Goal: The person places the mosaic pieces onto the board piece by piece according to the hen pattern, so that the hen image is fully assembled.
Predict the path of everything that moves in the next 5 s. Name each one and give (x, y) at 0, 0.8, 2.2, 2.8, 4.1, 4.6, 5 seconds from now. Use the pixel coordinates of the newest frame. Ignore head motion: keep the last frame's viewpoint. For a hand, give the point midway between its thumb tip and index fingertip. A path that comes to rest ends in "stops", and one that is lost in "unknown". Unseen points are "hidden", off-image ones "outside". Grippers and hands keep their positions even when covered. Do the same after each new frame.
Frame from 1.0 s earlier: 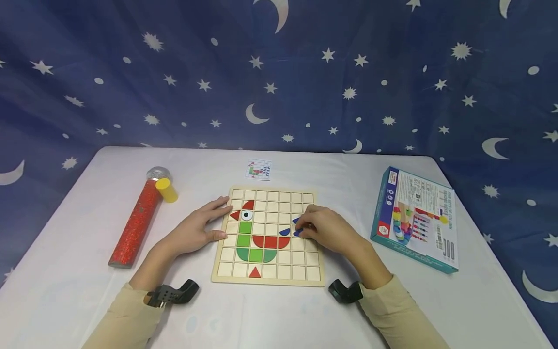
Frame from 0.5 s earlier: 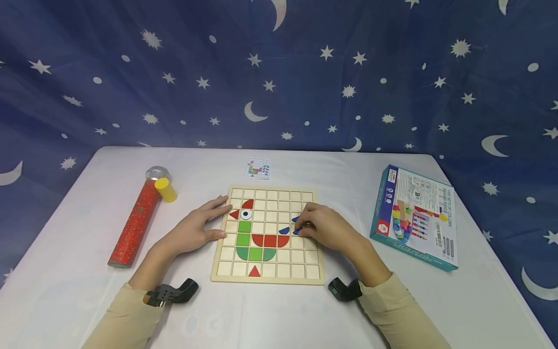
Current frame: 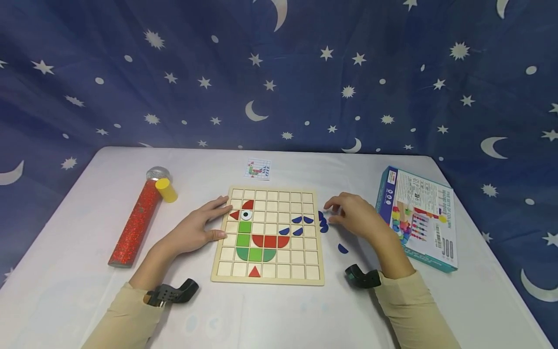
blue half-circle mosaic piece: (324, 229) (324, 229) (309, 230) stops
right hand: (325, 216) (325, 232) (310, 232) (310, 233) (323, 223) stops

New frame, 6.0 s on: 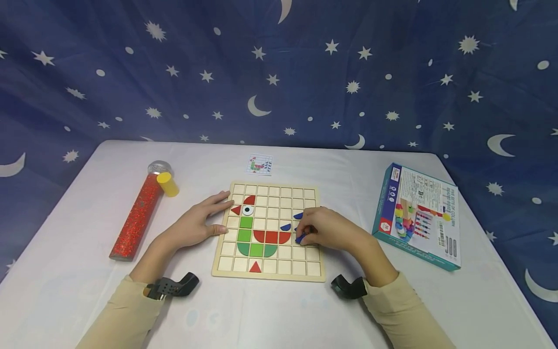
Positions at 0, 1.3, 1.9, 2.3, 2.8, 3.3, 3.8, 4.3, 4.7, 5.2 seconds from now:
blue half-circle mosaic piece: (322, 210) (322, 210) (322, 210) (323, 211) (325, 213) (327, 217) (327, 219) (315, 230) (310, 238) (310, 239)
right hand: (298, 242) (297, 243) (324, 211) (322, 213) (323, 216) (326, 220) (327, 221) (316, 232) (313, 241) (313, 243)

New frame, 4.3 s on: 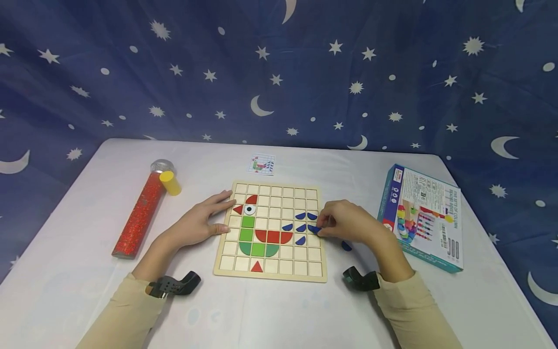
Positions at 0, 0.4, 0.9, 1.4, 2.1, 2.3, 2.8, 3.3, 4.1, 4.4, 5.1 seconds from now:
blue half-circle mosaic piece: (316, 231) (312, 239) stops
blue half-circle mosaic piece: (346, 246) (346, 246) (346, 246) (346, 246) (346, 246) (346, 246) (346, 246) (341, 237) (319, 248) (314, 253) (313, 255)
right hand: (318, 232) (314, 242) (315, 243) (315, 244) (301, 246) (303, 247) (336, 242) (341, 242) (321, 251) (316, 256) (317, 257)

